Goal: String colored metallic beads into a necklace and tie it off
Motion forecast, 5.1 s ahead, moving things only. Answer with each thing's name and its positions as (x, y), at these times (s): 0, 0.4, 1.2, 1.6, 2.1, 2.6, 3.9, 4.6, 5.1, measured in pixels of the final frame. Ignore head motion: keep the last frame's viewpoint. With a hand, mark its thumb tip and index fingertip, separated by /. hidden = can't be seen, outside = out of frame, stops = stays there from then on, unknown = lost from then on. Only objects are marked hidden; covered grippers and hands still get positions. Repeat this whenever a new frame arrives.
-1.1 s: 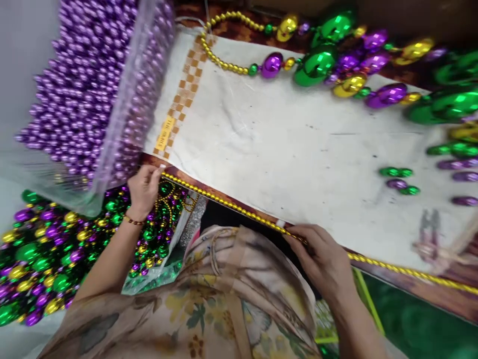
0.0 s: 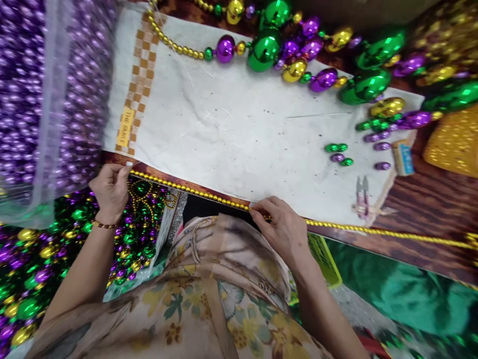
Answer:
short gold bead strand: (194, 190) (203, 193) (204, 182) (238, 176) (277, 197) (251, 186) (237, 154) (107, 45) (129, 58)
long gold bead strand: (459, 241) (324, 225) outside outside outside outside hidden outside outside
thin white thread: hidden hidden hidden hidden hidden hidden outside (455, 211) (443, 218)
left hand: (131, 167)/(129, 171) (132, 166)/(132, 175) (142, 159)/(136, 162) (208, 145)/(201, 141) (427, 269)/(384, 262) (381, 248)/(347, 244) (301, 224)/(280, 222) (150, 114)/(150, 119) unknown
right hand: (255, 210)/(254, 214) (253, 208)/(254, 212) (282, 209)/(279, 207) (330, 217)/(317, 208) (428, 263)/(402, 252) outside unknown

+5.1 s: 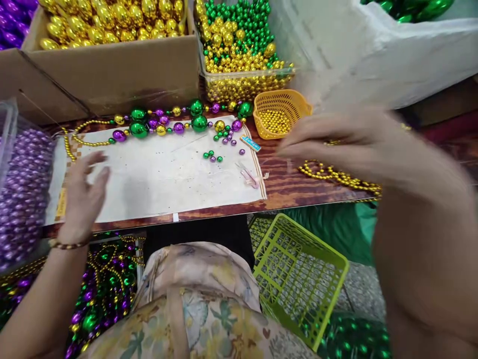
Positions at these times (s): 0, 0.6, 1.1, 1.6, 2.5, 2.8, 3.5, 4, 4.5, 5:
short gold bead strand: (63, 159) (75, 163) stops
pink thread snips: (248, 177) (252, 180) (244, 174) (256, 179) (294, 166) (286, 162) (240, 176) (218, 176) (260, 171) (267, 176)
thin white thread: (257, 168) (225, 178) (181, 174) (185, 169) (182, 174) (181, 172) (183, 187) (180, 192) (180, 188) (192, 183)

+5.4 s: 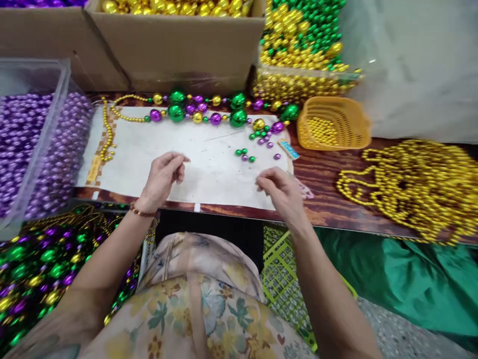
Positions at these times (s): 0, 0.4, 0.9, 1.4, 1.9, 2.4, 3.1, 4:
long beading needle: (222, 137) (222, 137) (222, 137) (222, 137) hidden hidden hidden (239, 196)
thin white thread: (196, 166) (149, 119) (148, 147) (230, 186) (273, 190) (267, 191) (270, 192) (246, 193)
left hand: (189, 154)/(190, 159) (144, 110)/(146, 125) (144, 133)/(150, 143) (222, 192)/(218, 203) (245, 202)/(241, 211) (239, 149)/(241, 148) (235, 131)/(236, 133) (239, 205)/(245, 194)
right hand: (256, 180)/(256, 185) (131, 245)/(134, 251) unknown

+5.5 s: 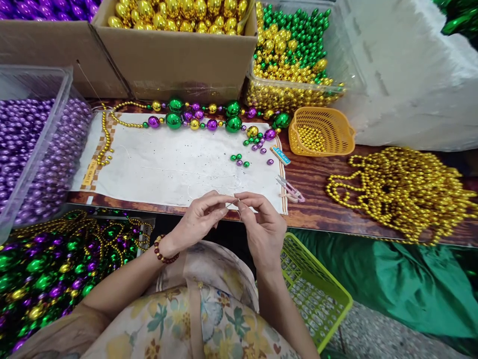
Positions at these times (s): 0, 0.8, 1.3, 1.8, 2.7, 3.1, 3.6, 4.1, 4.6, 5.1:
long beading needle: (230, 203) (230, 204) (235, 202) (251, 198) (273, 194) (259, 189) (250, 185) (237, 171) (228, 175) (234, 175)
thin white thread: (237, 200) (235, 202) (271, 203) (271, 222) (264, 217) (259, 213) (253, 210) (236, 203) stops
small green bead: (246, 165) (246, 165) (246, 165) (246, 165) (251, 159) (255, 155) (240, 149) (237, 164) (235, 190) (238, 189)
large purple bead: (199, 115) (199, 115) (199, 115) (199, 115) (199, 115) (199, 115) (199, 115) (199, 115) (199, 110) (216, 124)
left hand: (229, 209)/(239, 202) (225, 206)/(241, 202) (228, 204)/(243, 198) (256, 219)/(259, 219) (245, 166)/(251, 165) (257, 151)/(260, 151) (241, 147)/(243, 144) (242, 154)/(245, 149) (199, 111)/(198, 110) (218, 124)/(218, 113)
right hand: (240, 202)/(237, 206) (238, 201)/(237, 201) (328, 205)/(325, 211) unknown

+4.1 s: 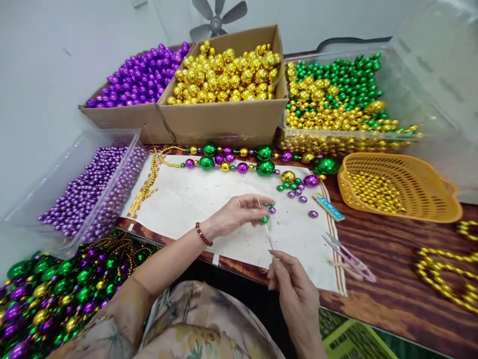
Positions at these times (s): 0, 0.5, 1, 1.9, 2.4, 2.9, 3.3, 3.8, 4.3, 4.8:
long beading needle: (266, 225) (256, 226) (262, 227) (252, 229) (254, 226) (254, 226) (253, 226) (256, 232) (255, 230) (251, 227)
thin white thread: (264, 265) (258, 260) (261, 263) (250, 267) (249, 261) (246, 257) (244, 257) hidden hidden hidden
small green bead: (265, 219) (263, 245) (268, 246) (258, 252) (259, 249) (256, 245) (258, 245) (259, 251) (259, 248) (254, 246)
large purple bead: (229, 158) (230, 154) (244, 173) (249, 190) (249, 192) (255, 202) (249, 202) (253, 209) (250, 206) (247, 200)
left hand: (269, 213)/(275, 204) (229, 156)/(229, 155) (244, 176)/(246, 164) (246, 189)/(247, 181) (245, 190)/(248, 183) (249, 201)/(254, 192) (242, 199)/(250, 190) (250, 210)/(258, 195) (244, 202)/(256, 188) (239, 196)/(251, 186)
right hand: (276, 259)/(270, 254) (268, 255)/(263, 254) (272, 256)/(267, 255) (262, 263)/(257, 260) (261, 261)/(257, 258) (256, 256)/(251, 254) (259, 256)/(254, 256) (261, 260)/(252, 258) (260, 258)/(252, 254) (256, 256)/(249, 255)

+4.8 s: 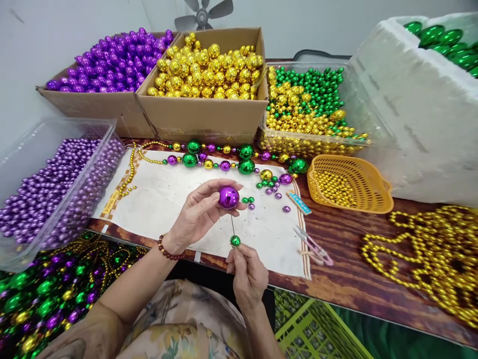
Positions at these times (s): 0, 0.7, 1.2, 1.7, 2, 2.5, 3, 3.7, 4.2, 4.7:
long beading needle: (232, 222) (230, 227) (228, 221) (226, 224) (239, 203) (262, 211) (271, 216) (279, 218) (276, 219) (274, 218)
thin white thread: hidden hidden hidden hidden hidden (240, 268) (249, 270) stops
small green bead: (235, 241) (231, 245) (230, 239) (228, 243) (235, 233) (255, 238) (269, 243) (275, 244) stops
large purple bead: (229, 197) (227, 203) (225, 197) (226, 200) (238, 215) (258, 225) (270, 228) (277, 229) (275, 231) (273, 231)
small green bead: (245, 200) (245, 200) (245, 200) (245, 200) (245, 200) (245, 200) (253, 199) (245, 192) (252, 192) (253, 191)
left hand: (221, 193)/(233, 184) (223, 200)/(232, 191) (224, 196)/(225, 188) (226, 199)/(227, 190) (238, 218)/(243, 203) (219, 166)/(221, 166) (250, 201)/(253, 201) (247, 194)/(249, 192) (249, 200)/(252, 194) (253, 186)/(254, 186)
right hand: (236, 250)/(229, 249) (233, 251)/(226, 250) (232, 251)/(225, 248) (231, 252)/(224, 250) (233, 243)/(228, 242) (252, 248)/(248, 244) (268, 251)/(264, 251) (274, 253)/(269, 252) stops

